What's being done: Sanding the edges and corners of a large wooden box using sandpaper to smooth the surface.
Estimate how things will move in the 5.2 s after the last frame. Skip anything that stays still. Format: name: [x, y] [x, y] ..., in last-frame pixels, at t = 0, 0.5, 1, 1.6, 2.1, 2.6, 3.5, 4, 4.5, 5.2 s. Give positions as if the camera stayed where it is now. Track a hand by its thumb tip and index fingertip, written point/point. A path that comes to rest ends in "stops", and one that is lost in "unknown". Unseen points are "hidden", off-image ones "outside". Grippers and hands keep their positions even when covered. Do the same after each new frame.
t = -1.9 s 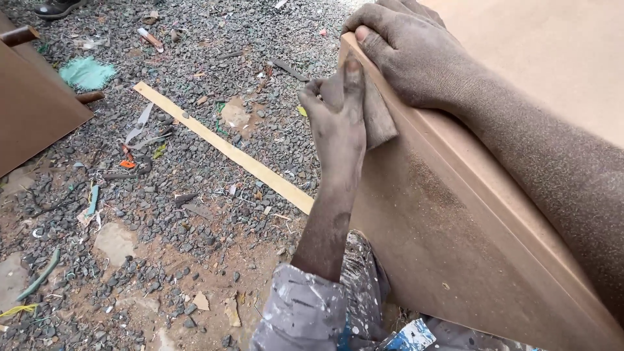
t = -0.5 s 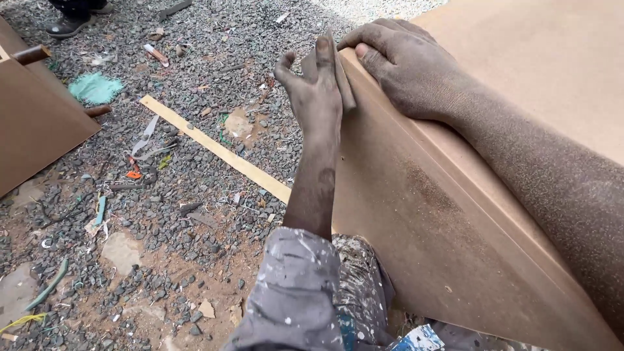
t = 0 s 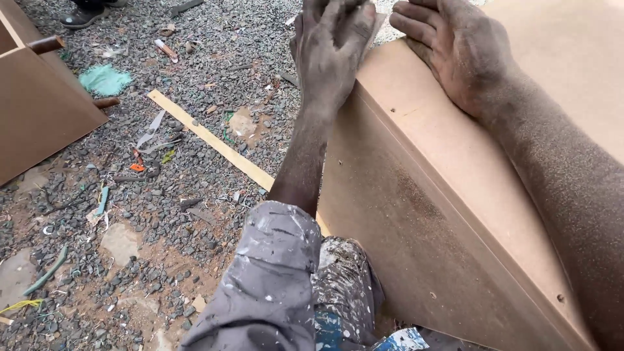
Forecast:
folded dark sandpaper: [365, 31] [388, 79] outside [455, 292] [393, 278] [390, 251] [373, 103] [412, 119] [389, 105] [411, 133]
left hand: [384, 28]/[362, 6] [403, 67]/[402, 58] outside [460, 301]/[412, 240] [378, 277]/[387, 242] [409, 289]/[368, 209] [391, 106]/[372, 77] [419, 121]/[393, 85] [406, 114]/[382, 85] [413, 131]/[389, 94]
right hand: [436, 3]/outside outside/[527, 104] outside [473, 342]/[487, 322] [390, 342]/[401, 285] [392, 240]/[403, 219] [375, 37]/[367, 44] [378, 37]/[371, 46] [386, 56]/[375, 57] [387, 51]/[369, 55]

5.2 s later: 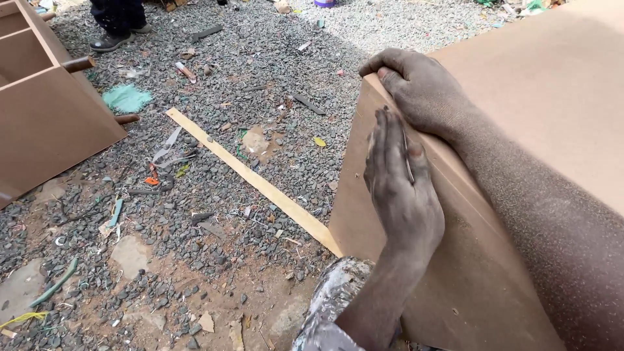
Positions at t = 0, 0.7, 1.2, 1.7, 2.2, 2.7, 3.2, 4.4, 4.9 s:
folded dark sandpaper: [406, 148] [395, 135] [368, 120] [373, 109] [410, 146] [374, 103] [399, 134] hidden [326, 215]
left hand: [407, 146]/[385, 111] [401, 123]/[386, 93] [386, 126]/[370, 100] [389, 119]/[356, 90] [411, 148]/[376, 113] [389, 114]/[351, 88] [407, 137]/[376, 102] unknown
right hand: [383, 72]/[367, 75] [382, 58]/[360, 62] [380, 74]/[358, 77] [380, 66]/[365, 73] [378, 68]/[362, 74] [377, 72]/[361, 75] [380, 65]/[362, 71] unknown

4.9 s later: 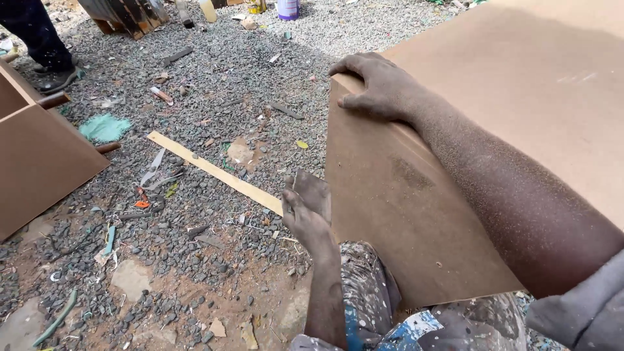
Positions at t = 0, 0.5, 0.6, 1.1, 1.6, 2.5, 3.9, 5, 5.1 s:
folded dark sandpaper: [313, 196] [344, 209] [345, 209] [356, 197] [388, 140] [361, 120] [392, 142] [368, 120] [402, 154]
left hand: [290, 183]/[294, 173] [308, 211]/[326, 208] [310, 214]/[330, 211] [358, 201]/[329, 182] [410, 154]/[382, 126] [390, 135]/[360, 113] [393, 153]/[365, 114] [388, 147]/[358, 112] [401, 159]/[370, 121]
right hand: [344, 98]/[335, 70] [372, 122]/[358, 80] [382, 129]/[363, 87] [413, 167]/[376, 118] [417, 130]/[388, 106] [407, 123]/[382, 104] [407, 116]/[386, 97] stops

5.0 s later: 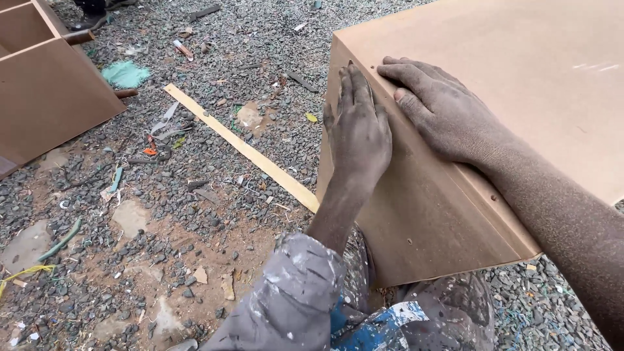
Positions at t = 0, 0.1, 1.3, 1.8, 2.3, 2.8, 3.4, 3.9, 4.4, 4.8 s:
folded dark sandpaper: [369, 94] [396, 133] [344, 78] [393, 241] [372, 224] [379, 193] [380, 175] [389, 202] [398, 166] [408, 168]
left hand: [384, 124]/[361, 84] [395, 138]/[370, 95] [364, 100]/[341, 62] [404, 272]/[403, 222] [360, 233]/[367, 201] [364, 199]/[372, 172] [363, 202]/[377, 181] [405, 205]/[358, 156] [390, 152]/[368, 130] [407, 143]/[383, 133]
right hand: [402, 96]/[387, 74] [402, 92]/[386, 69] [408, 97]/[393, 75] [401, 119]/[398, 83] [408, 130]/[402, 81] [451, 190]/[446, 129] [387, 244]/[388, 189] [416, 218]/[409, 184] [440, 141]/[427, 117] [437, 167]/[425, 112]

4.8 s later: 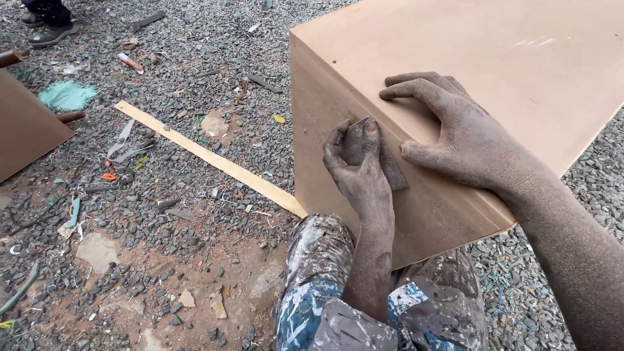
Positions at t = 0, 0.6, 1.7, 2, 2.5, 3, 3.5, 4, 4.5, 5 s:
folded dark sandpaper: [378, 156] [396, 167] [389, 147] [388, 148] [423, 185] [390, 148] [421, 180] [406, 172] [369, 126] [303, 109]
left hand: [373, 132]/[349, 124] [376, 127]/[350, 126] [385, 121]/[353, 134] [383, 122]/[355, 136] [395, 137]/[362, 147] [388, 121]/[355, 134] [397, 135]/[362, 141] [393, 133]/[360, 139] [369, 108]/[339, 122] [295, 84]/[288, 103]
right hand: [405, 152]/[386, 98] [413, 104]/[391, 87] [417, 110]/[395, 91] [417, 111]/[395, 93] [418, 111]/[397, 93] [412, 113]/[394, 89] [412, 105]/[391, 85] [417, 106]/[397, 88] [413, 107]/[393, 90] [432, 93]/[404, 84]

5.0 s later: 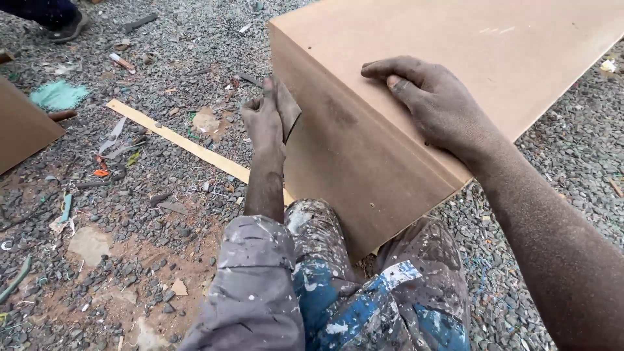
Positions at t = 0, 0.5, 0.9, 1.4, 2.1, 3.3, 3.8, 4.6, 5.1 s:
folded dark sandpaper: [285, 107] [365, 185] [366, 179] [382, 190] [381, 141] [495, 191] [366, 97] [324, 82] [333, 198]
left hand: [275, 83]/[271, 102] [349, 163]/[335, 155] [362, 158]/[326, 150] [377, 163]/[343, 157] [337, 118]/[352, 112] [406, 137]/[410, 122] [349, 94]/[354, 85] [288, 64]/[292, 57] [308, 173]/[315, 177]
right hand: [390, 85]/[368, 78] [422, 186]/[411, 131] [454, 193]/[425, 146] [413, 133]/[390, 115] [478, 97]/[454, 95] [561, 168]/[522, 135] [551, 176]/[511, 148] [485, 181]/[501, 150] [414, 165]/[433, 142]

